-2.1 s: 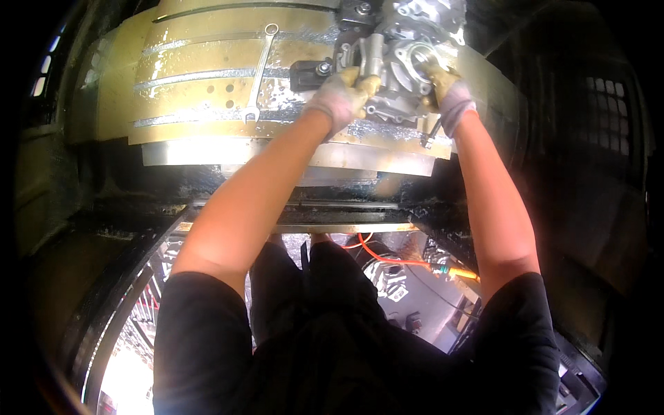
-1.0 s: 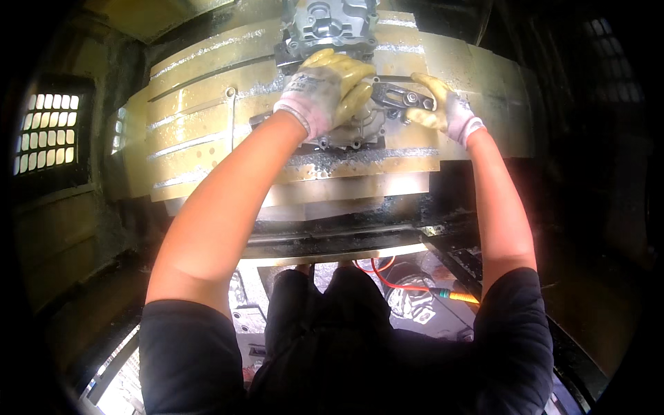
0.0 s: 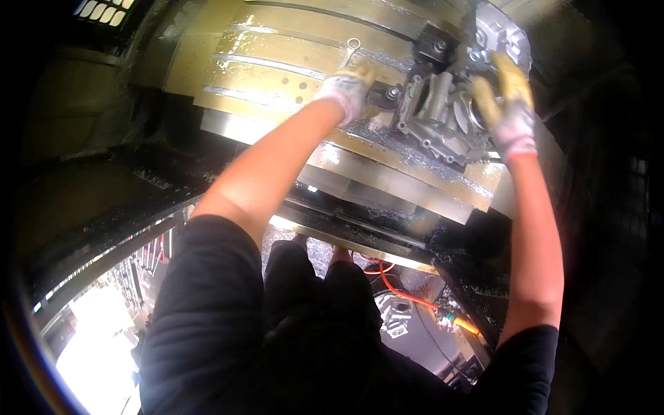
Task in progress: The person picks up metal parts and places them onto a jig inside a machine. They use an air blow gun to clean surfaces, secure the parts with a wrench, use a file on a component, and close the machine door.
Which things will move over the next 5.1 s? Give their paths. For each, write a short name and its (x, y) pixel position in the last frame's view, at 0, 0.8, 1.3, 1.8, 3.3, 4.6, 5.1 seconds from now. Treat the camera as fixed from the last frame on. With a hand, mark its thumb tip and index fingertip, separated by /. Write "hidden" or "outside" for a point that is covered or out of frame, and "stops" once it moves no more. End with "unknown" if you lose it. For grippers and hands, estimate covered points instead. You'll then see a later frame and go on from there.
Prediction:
silver combination wrench: (347, 59) (347, 59) (347, 59) (342, 69) (545, 108) (512, 66) (500, 112)
short black slotted clamp: (384, 95) (402, 94) (402, 95) (392, 91) stops
left hand: (374, 103)/(365, 84) (395, 104)/(395, 86) (404, 106)/(402, 99) (331, 100)/(320, 100) outside (480, 147)/(492, 145) (485, 148)/(496, 145)
right hand: (480, 81)/(495, 54) (466, 83)/(479, 55) (466, 83)/(480, 56) (468, 77)/(488, 56) (523, 113)/(520, 104) (499, 76)/(507, 65) (499, 119)/(494, 126)

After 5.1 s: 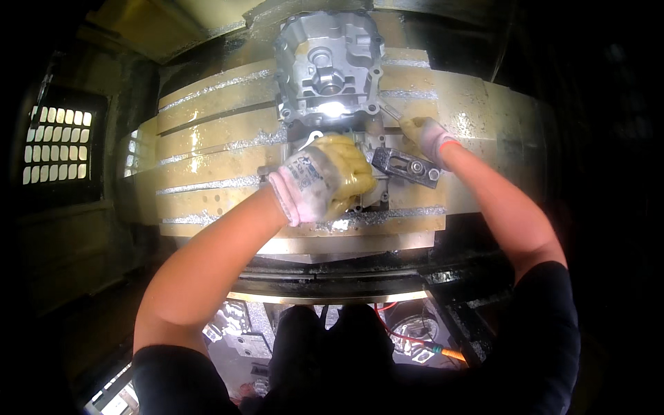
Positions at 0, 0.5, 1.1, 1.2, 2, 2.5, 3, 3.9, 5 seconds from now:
silver combination wrench: (396, 116) (391, 78) (395, 108) (394, 110) (451, 161) (390, 227) (288, 238) (284, 220) (248, 193)
left hand: (353, 198)/(366, 187) (349, 199)/(364, 188) (348, 196)/(363, 185) (348, 193)/(362, 183) (315, 212)/(313, 194) (237, 337)/(236, 331) (249, 338)/(248, 332) (242, 357)/(243, 354) (241, 205)/(238, 200)
right hand: (402, 123)/(409, 129) (407, 68)/(410, 59) (403, 123)/(418, 124) (398, 114)/(414, 122) (451, 156)/(480, 153) (403, 219)/(388, 229) (309, 246)/(312, 253) (305, 226)/(306, 237) (215, 192)/(214, 193)

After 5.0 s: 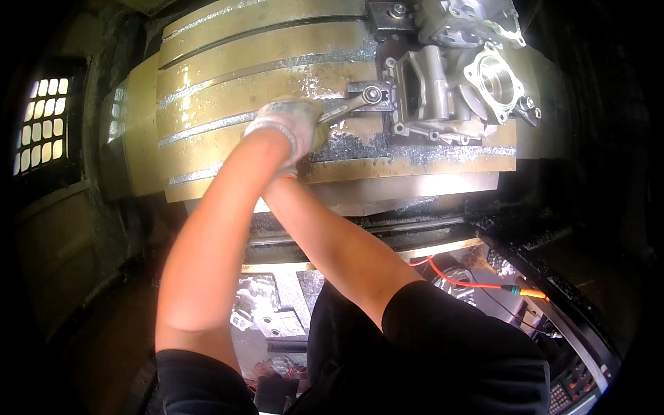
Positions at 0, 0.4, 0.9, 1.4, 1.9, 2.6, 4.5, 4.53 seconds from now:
silver combination wrench: (334, 114) (325, 70) (370, 45) (355, 51) (336, 4) (280, 31) hidden hidden
left hand: (324, 131)/(309, 126) (331, 77)/(320, 91) (375, 32)/(378, 59) (311, 64)/(322, 67) outside outside/(319, 4) (222, 321)/(209, 314) (208, 332)/(195, 324)
right hand: (264, 120)/(259, 124) (375, 145)/(378, 126) (460, 72)/(479, 44) (458, 74)/(474, 42) (466, 83)/(483, 50) (464, 71)/(488, 47) (568, 362)/(570, 346) (571, 365)/(575, 347)

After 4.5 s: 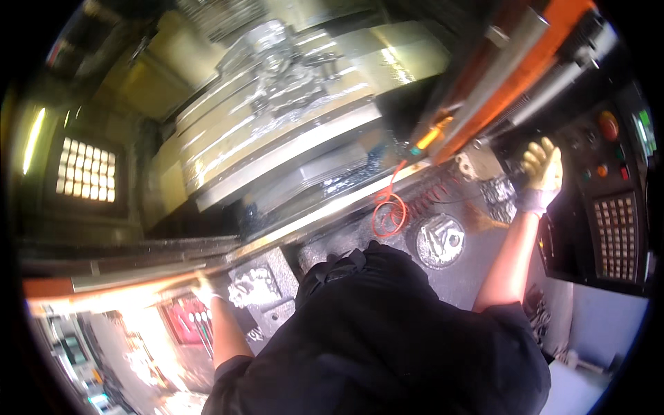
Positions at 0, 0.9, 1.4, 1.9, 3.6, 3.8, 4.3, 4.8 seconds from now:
left sliding machine door: (114, 282) (113, 253) (120, 201) (116, 182) hidden hidden hidden hidden
right sliding machine door: (503, 78) (410, 43) (315, 34) (339, 17) hidden hidden hidden hidden
left hand: (198, 274)/(194, 282) (188, 227)/(196, 233) (253, 200)/(251, 204) (244, 200)/(244, 183) outside outside outside outside
right hand: (558, 147)/(544, 136) (312, 35)/(315, 36) (165, 172)/(172, 127) (235, 216)/(242, 141) outside outside outside outside

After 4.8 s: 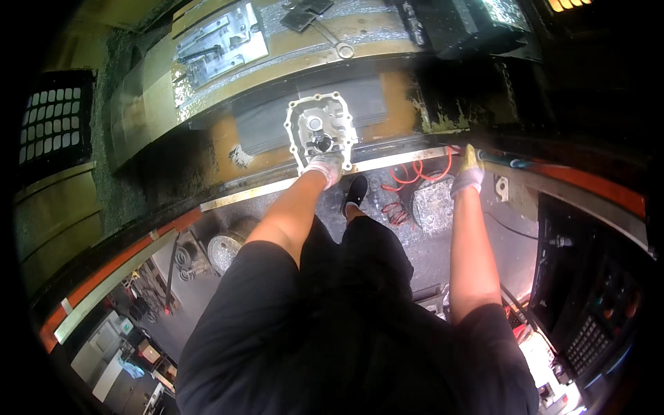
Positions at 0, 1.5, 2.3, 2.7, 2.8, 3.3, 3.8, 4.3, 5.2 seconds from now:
green air blow gun: (498, 160) (355, 145) (354, 245) (391, 250) (397, 252) (388, 181) (354, 173) (381, 233) (535, 178)
left hand: (337, 165)/(337, 160) (247, 228)/(245, 219) (254, 264)/(252, 260) (259, 262)/(256, 257) (258, 261)/(257, 256) (247, 265)/(247, 262) (267, 238)/(264, 234) (259, 251)/(253, 250) (255, 203)/(252, 197)
right hand: (467, 145)/(476, 153) (363, 160)/(371, 163) (362, 243)/(372, 238) (389, 250)/(399, 245) (393, 249)/(401, 244) (383, 181)/(390, 181) (353, 177)/(361, 185) (379, 238)/(386, 239) (512, 162)/(513, 173)

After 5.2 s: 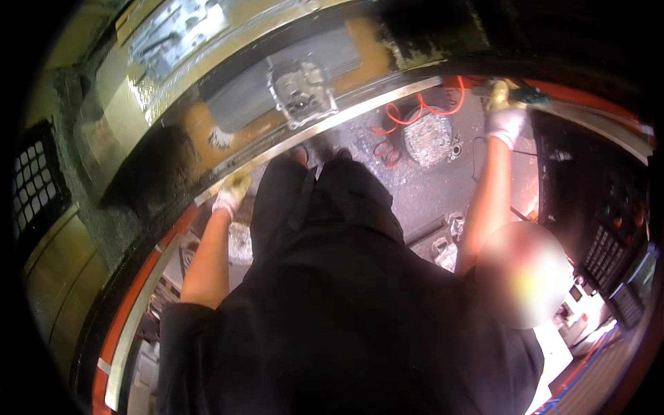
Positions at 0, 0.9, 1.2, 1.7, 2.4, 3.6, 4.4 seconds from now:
aluminium gearbox housing: (302, 91) (295, 90) (285, 25) outside outside outside outside
left hand: (250, 181)/(244, 177) (266, 86)/(282, 92) (250, 79)/(246, 70) outside outside outside outside
right hand: (500, 84)/(502, 94) (342, 126)/(336, 126) (344, 81)/(348, 70) outside outside outside unknown

